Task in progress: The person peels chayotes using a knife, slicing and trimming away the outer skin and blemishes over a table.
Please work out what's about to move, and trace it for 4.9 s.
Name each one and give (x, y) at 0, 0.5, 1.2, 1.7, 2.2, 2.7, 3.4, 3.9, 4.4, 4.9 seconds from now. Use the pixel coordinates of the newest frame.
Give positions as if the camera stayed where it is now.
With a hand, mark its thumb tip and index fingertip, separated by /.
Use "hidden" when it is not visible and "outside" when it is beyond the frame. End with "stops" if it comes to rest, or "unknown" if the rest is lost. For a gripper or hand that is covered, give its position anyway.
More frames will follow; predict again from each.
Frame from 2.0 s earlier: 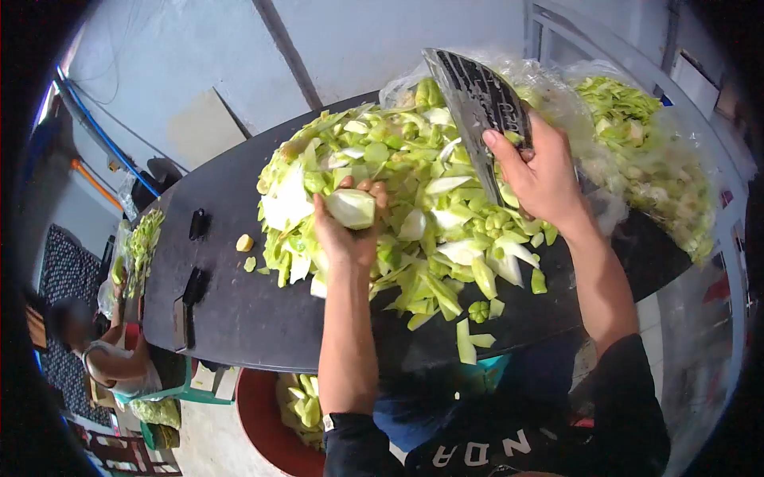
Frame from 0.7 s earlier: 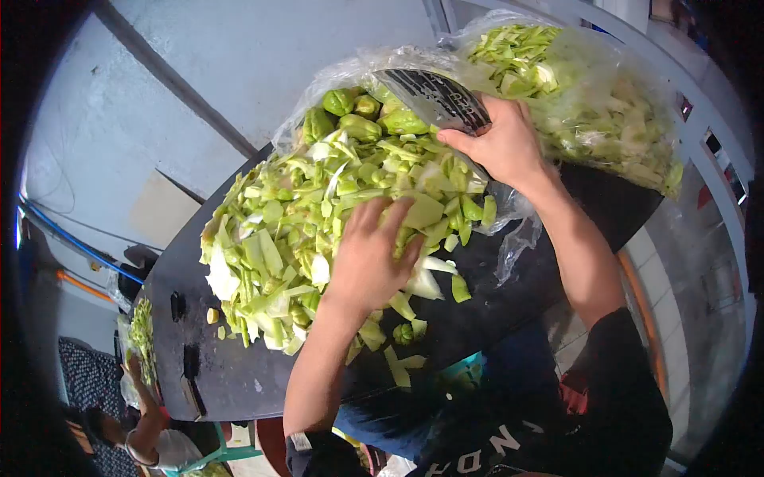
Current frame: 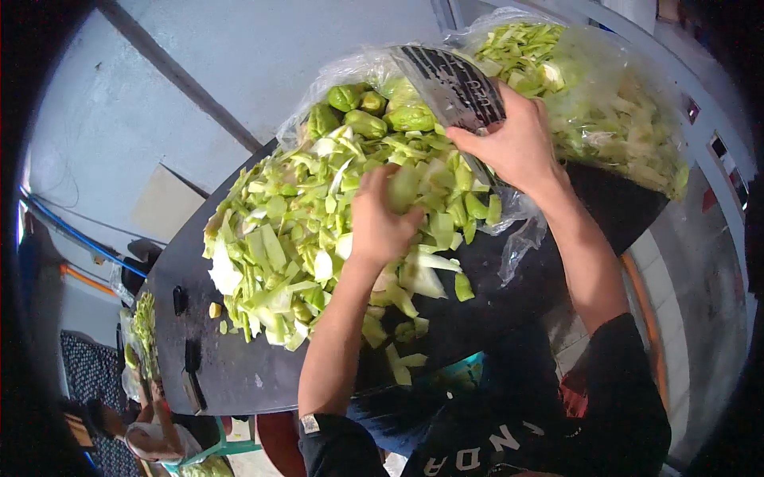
cleaver with dark striped blade: (454, 93) (375, 212) (377, 230) (371, 222) (369, 217) (278, 295) (266, 276) (254, 250) (274, 223) (307, 191)
peeled chayote half: (403, 188) (306, 219) (307, 230) (337, 242) (337, 243) (255, 259) (258, 254) (265, 247) (261, 235) (282, 229)
left hand: (409, 210)/(405, 172) (274, 210)/(305, 187) (268, 217)/(298, 191) (293, 218)/(326, 195) (286, 218)/(328, 191) (225, 271)/(235, 242) (228, 263)/(239, 241) (233, 248)/(249, 223) (284, 238)/(252, 202) (294, 240)/(270, 190)
right hand: (456, 124)/(473, 99) (386, 222)/(387, 193) (379, 240)/(387, 222) (373, 236)/(386, 227) (375, 225)/(388, 216) (326, 311)/(313, 303) (307, 290)/(306, 284) (303, 268)/(292, 253) (296, 234)/(299, 211) (320, 197)/(324, 174)

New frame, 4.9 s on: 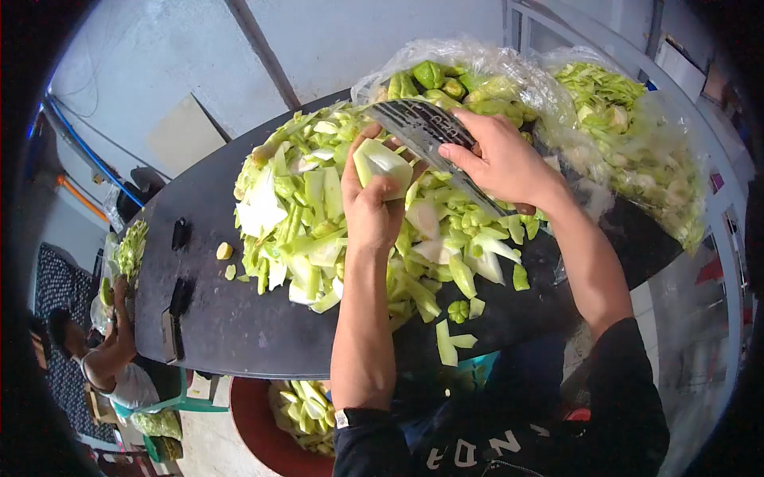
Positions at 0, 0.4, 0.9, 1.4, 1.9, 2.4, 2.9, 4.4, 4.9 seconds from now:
cleaver with dark striped blade: (427, 137) (483, 124) (536, 128) (504, 114) (558, 121) (590, 104) (596, 90) (415, 208) (375, 219)
peeled chayote half: (382, 168) (348, 180) hidden hidden hidden hidden hidden hidden hidden
large whole chayote: (503, 110) (503, 110) (503, 110) (503, 110) (503, 110) (514, 111) (513, 115) (353, 176) (359, 182)
left hand: (393, 183)/(375, 126) (334, 165)/(339, 146) (291, 412)/(284, 411) (384, 260)/(363, 214) (457, 156)/(433, 117) (490, 121)/(495, 101) (500, 131)/(507, 105) (386, 207)/(335, 162) (397, 217)/(344, 170)
right hand: (444, 147)/(448, 128) (497, 142)/(496, 130) (545, 147)/(544, 122) (535, 148)/(522, 89) (562, 147)/(569, 96) (597, 129)/(603, 109) (596, 128)/(609, 90) (465, 214)/(437, 200) (416, 227)/(399, 214)

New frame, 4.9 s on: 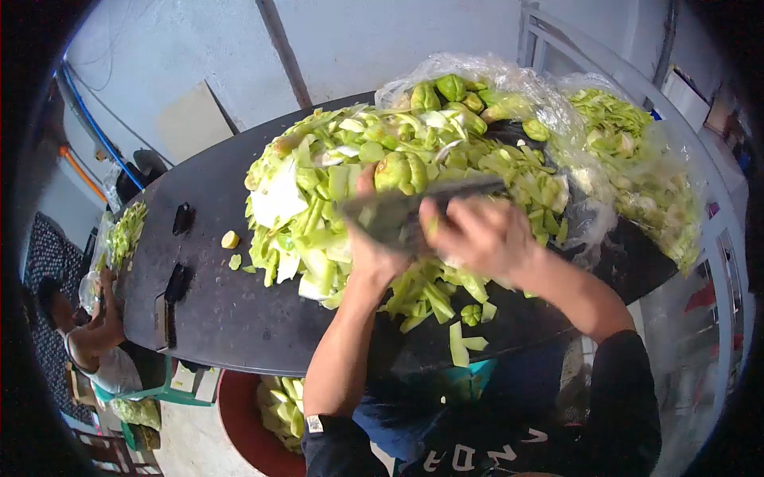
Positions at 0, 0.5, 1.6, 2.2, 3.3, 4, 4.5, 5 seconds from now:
cleaver with dark striped blade: (408, 215) (477, 125) (463, 180) (461, 159) (471, 141) (402, 266) (452, 166) (418, 216)
large whole chayote: (400, 176) (383, 176) (434, 187) (434, 202) (415, 194) (397, 210) (404, 207) (419, 199)
left hand: (429, 214)/(378, 166) (321, 179)/(355, 157) (431, 219)/(392, 172) (415, 210)/(415, 193) (347, 182)/(382, 170) (345, 193)/(385, 185) (346, 199)/(386, 180) (354, 195)/(390, 178)
right hand: (447, 226)/(433, 212) (515, 161)/(509, 140) (477, 196)/(464, 182) (502, 183)/(491, 160) (505, 171)/(501, 149) (441, 271)/(426, 258) (487, 188)/(474, 163) (456, 223)/(445, 208)

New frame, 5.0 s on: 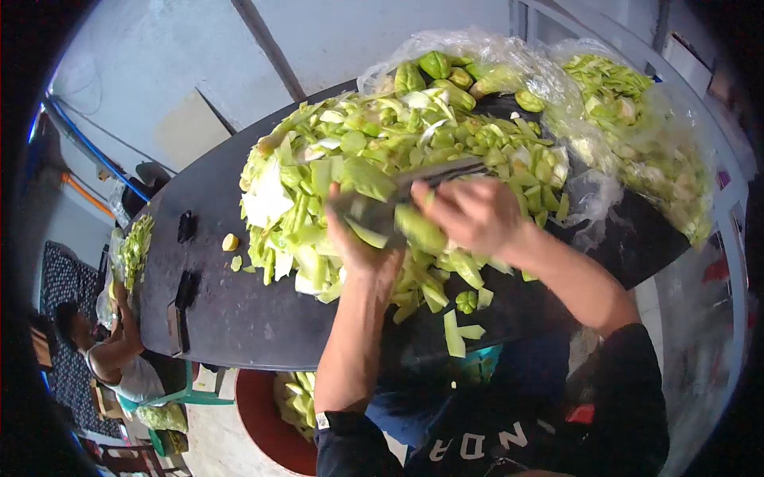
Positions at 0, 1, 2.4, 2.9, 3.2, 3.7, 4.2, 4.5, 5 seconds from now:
cleaver with dark striped blade: (394, 206) (417, 156) (427, 139) (422, 156) (414, 167) (407, 229) (409, 202) (410, 161) (410, 160)
large whole chayote: (364, 197) (394, 208) (402, 209) (401, 210) (401, 218) (376, 193) (367, 203) (377, 208) (385, 208)
left hand: (329, 190)/(366, 168) (349, 191)/(399, 173) (351, 198)/(409, 176) (347, 197)/(407, 177) (356, 198)/(399, 178) (334, 198)/(375, 171) (327, 202)/(361, 174) (328, 199)/(367, 166) (338, 200)/(384, 167)
right hand: (436, 209)/(421, 195) (471, 175)/(454, 155) (471, 159)/(461, 137) (474, 168)/(459, 155) (458, 182)/(439, 165) (450, 234)/(429, 226) (452, 214)/(433, 195) (457, 179)/(446, 162) (468, 184)/(449, 161)

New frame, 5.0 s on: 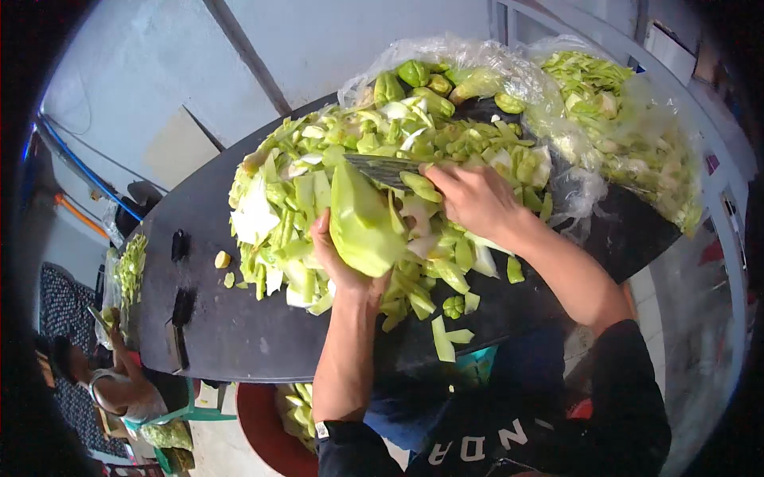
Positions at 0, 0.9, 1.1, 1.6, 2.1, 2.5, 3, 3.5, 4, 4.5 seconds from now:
cleaver with dark striped blade: (388, 172) (376, 254) (395, 190) (392, 187) (399, 186) (395, 178) (371, 225) (374, 262) (385, 226) (372, 245)
large whole chayote: (364, 221) (342, 216) (349, 225) (349, 225) (352, 227) (341, 219) (340, 218) (343, 216) (331, 221) (334, 210)
left hand: (318, 216)/(362, 181) (298, 220)/(335, 182) (304, 216)/(340, 181) (293, 223)/(340, 182) (299, 221)/(343, 179) (295, 219)/(332, 185) (297, 226)/(327, 193) (301, 227)/(331, 193) (287, 229)/(319, 188) (292, 229)/(327, 187)
right hand: (447, 192)/(427, 170) (422, 248)/(402, 240) (435, 201)/(422, 185) (440, 196)/(426, 178) (435, 194)/(419, 179) (440, 191)/(426, 173) (421, 230)/(399, 212) (420, 258)/(394, 248) (425, 227)/(408, 213) (420, 237)/(396, 221)

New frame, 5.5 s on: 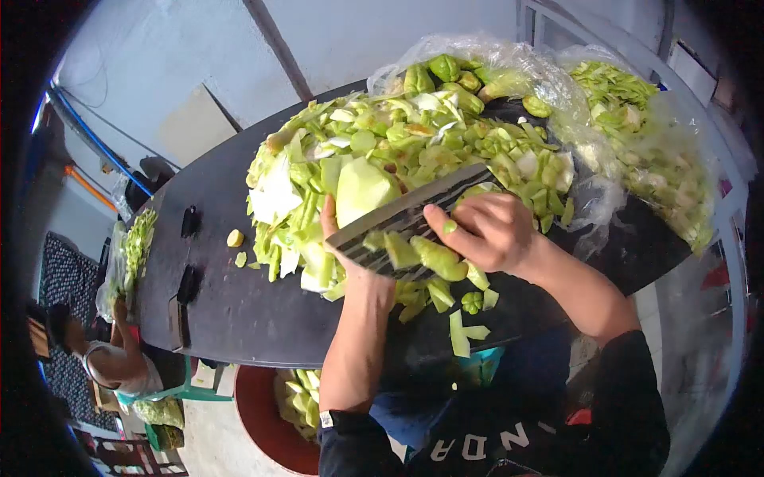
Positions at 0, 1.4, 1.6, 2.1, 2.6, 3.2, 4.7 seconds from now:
cleaver with dark striped blade: (406, 229) (425, 169) (413, 230) (419, 213) (430, 159) (408, 230) (427, 148)
large whole chayote: (364, 194) (395, 209) (387, 189) (388, 197) (398, 205) (376, 193) (380, 202)
left hand: (326, 203)/(365, 170) (359, 198)/(397, 168) (356, 195)/(390, 168) (360, 195)/(390, 167) (365, 195)/(398, 167) (335, 191)/(379, 169) (339, 190)/(374, 168)
right hand: (451, 228)/(429, 210) (479, 188)/(463, 164) (461, 217)/(448, 196) (463, 213)/(444, 196) (484, 184)/(459, 156) (456, 231)/(433, 214) (482, 180)/(465, 153)

